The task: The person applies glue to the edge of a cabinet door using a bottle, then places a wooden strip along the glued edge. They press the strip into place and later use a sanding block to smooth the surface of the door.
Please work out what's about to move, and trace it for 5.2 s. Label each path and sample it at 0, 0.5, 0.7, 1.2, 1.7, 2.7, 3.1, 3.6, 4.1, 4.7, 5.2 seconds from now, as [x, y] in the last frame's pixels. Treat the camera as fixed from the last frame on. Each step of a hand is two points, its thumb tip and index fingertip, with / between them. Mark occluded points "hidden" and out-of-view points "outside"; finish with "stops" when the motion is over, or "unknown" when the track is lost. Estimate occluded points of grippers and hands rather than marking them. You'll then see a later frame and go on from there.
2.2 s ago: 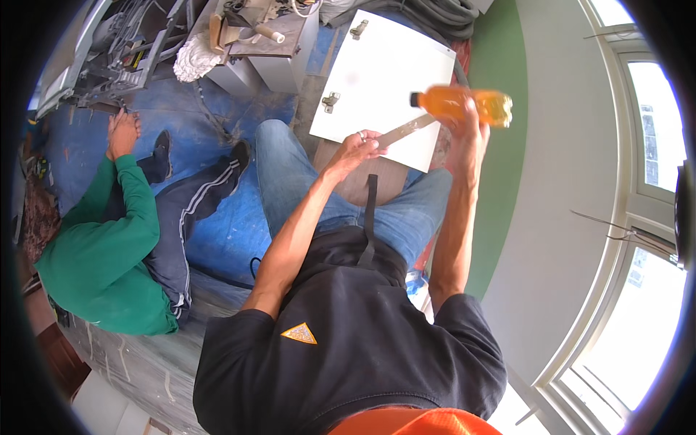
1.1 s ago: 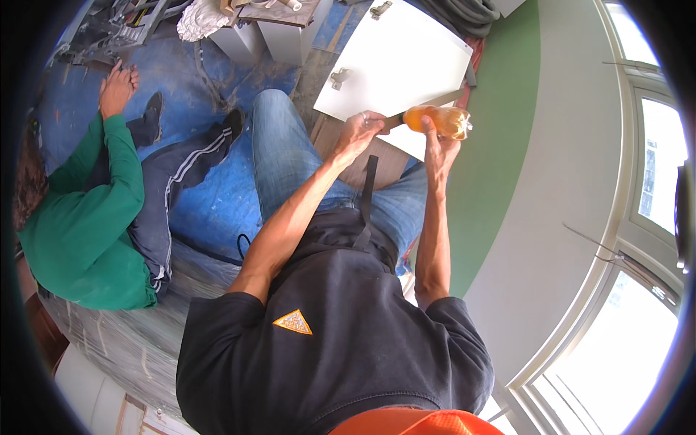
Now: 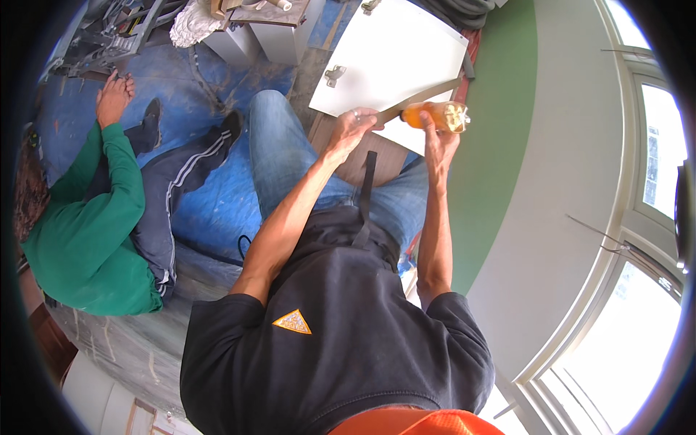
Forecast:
plastic bottle of amber glue: [435, 116] [446, 114] [431, 102] [430, 100] [416, 107] [419, 112] [421, 113] [417, 122] [420, 119] [417, 122] [419, 129]
thin wood edging strip: [409, 102] [398, 109] [389, 109] [386, 109] [447, 89] [446, 93] [444, 96] [442, 100] [443, 102] [443, 104] [439, 111]
right hand: [423, 115]/[431, 110] [438, 110]/[443, 104] [418, 98]/[429, 93] [418, 94]/[422, 91] [400, 106]/[408, 101] [401, 111]/[412, 105] [405, 113]/[414, 106] [400, 125]/[412, 116] [402, 121]/[414, 111] [398, 126]/[410, 116] [400, 133]/[415, 120]

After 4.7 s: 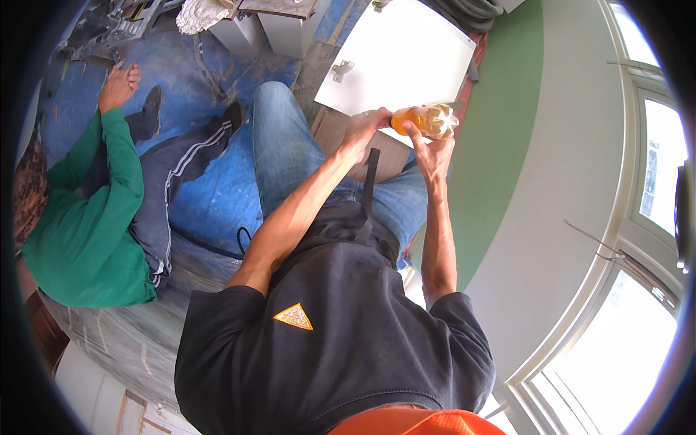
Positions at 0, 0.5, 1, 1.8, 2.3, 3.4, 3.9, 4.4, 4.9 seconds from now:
plastic bottle of amber glue: [423, 122] [425, 128] [476, 163] [462, 154] [466, 148] [467, 149] [470, 153] [482, 180] [495, 187]
thin wood edging strip: [454, 105] [449, 112] [420, 109] outside outside outside outside stops
left hand: [384, 110]/[390, 115] [388, 114]/[391, 119] [382, 101]/[384, 102] [283, 6]/[289, 6] outside [235, 7]/[235, 3] [307, 90]/[331, 70] [309, 93]/[337, 85] [333, 112]/[348, 103]
right hand: [404, 124]/[416, 115] [407, 131]/[421, 120] [481, 160]/[479, 151] [474, 158]/[466, 143] [479, 153]/[473, 138] [482, 154]/[475, 140] [487, 160]/[478, 143] [495, 189]/[490, 175] [508, 197]/[502, 181]

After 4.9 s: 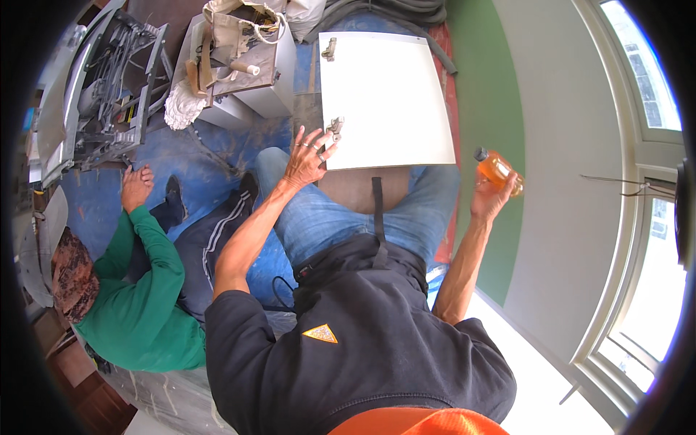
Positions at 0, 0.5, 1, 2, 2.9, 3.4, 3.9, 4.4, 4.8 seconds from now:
plastic bottle of amber glue: [498, 172] [523, 158] [652, 218] [644, 226] [644, 226] [644, 226] [644, 226] [644, 226] [647, 208]
white and wood-grain cabinet door with hinges: [384, 100] [384, 100] [384, 100] [381, 97] [388, 126] [390, 133] [412, 83] [396, 39] [405, 38]
left hand: [327, 159]/[336, 146] [323, 158]/[331, 143] [322, 157]/[328, 141] [324, 161]/[336, 145] [316, 196]/[331, 189] [316, 193]/[330, 187] [326, 84]/[317, 63] [315, 25]/[306, 5] [328, 13]/outside
right hand: [514, 176]/[505, 162] [544, 169]/[529, 145] [646, 244]/[661, 217] [431, 104]/[437, 109] [449, 139]/[443, 150] [454, 141]/[447, 154] [520, 117]/[499, 117] [633, 240]/[641, 204] [636, 224]/[640, 197]

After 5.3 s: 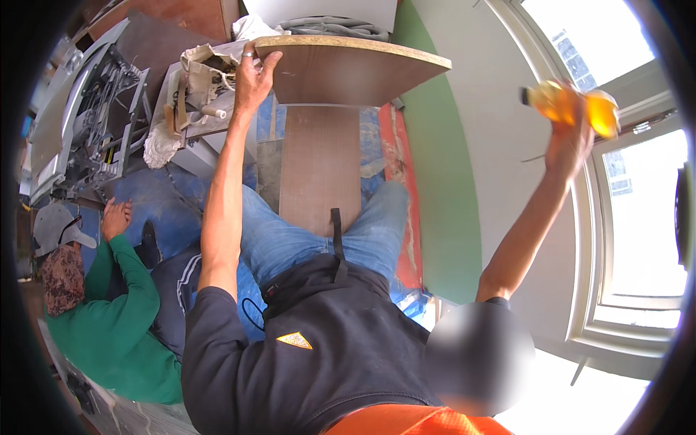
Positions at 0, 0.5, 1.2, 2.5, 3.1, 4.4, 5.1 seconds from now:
plastic bottle of amber glue: [571, 108] [500, 34] [481, 32] [474, 27] [472, 20] [473, 19] [454, 11]
left hand: [278, 52]/[269, 43] [285, 41]/[270, 30] [286, 37]/[266, 26] [285, 36]/[268, 23] [287, 36]/[266, 26] [286, 34]/[273, 26] [286, 31]/[273, 22]
right hand: [582, 102]/[577, 92] [504, 22]/[503, 21] [478, 24]/[482, 21] [471, 20]/[476, 21] [476, 7]/[479, 9] [459, 12]/[477, 9] [441, 7]/[456, 5]

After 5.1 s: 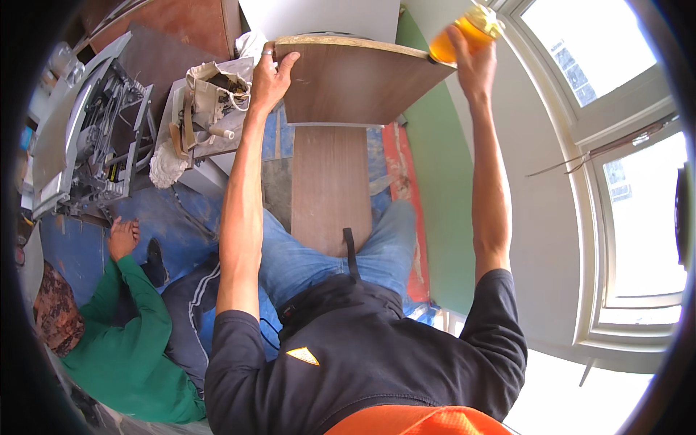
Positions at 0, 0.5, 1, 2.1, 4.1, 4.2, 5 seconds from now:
plastic bottle of amber glue: [464, 35] [440, 21] [445, 20] [473, 32] [432, 17] [432, 15] [363, 9]
right hand: [451, 30]/[464, 27] [429, 16]/[447, 13] [433, 19]/[453, 15] [481, 18]/[475, 19] [410, 8]/[426, 4] [412, 7]/[428, 5] outside

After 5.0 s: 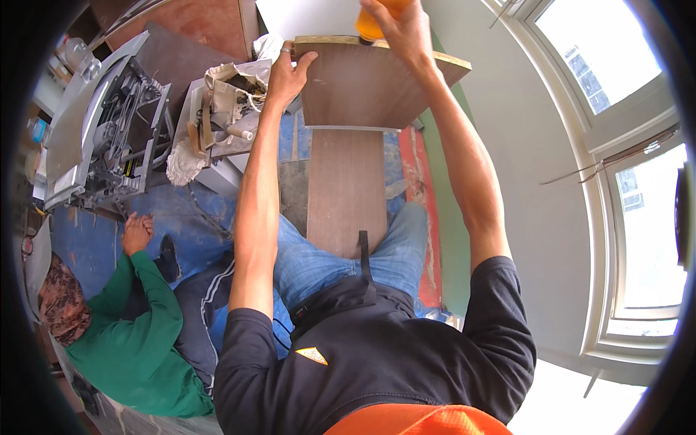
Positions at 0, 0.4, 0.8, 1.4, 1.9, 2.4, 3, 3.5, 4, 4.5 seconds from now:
plastic bottle of amber glue: [381, 15] [420, 17] [424, 18] [356, 13] [351, 10] [386, 6] [353, 4] [335, 4] [342, 3] [322, 6]
right hand: [374, 1]/outside [405, 7]/[419, 1] [412, 10]/[427, 2] [346, 2]/outside outside outside outside outside outside outside

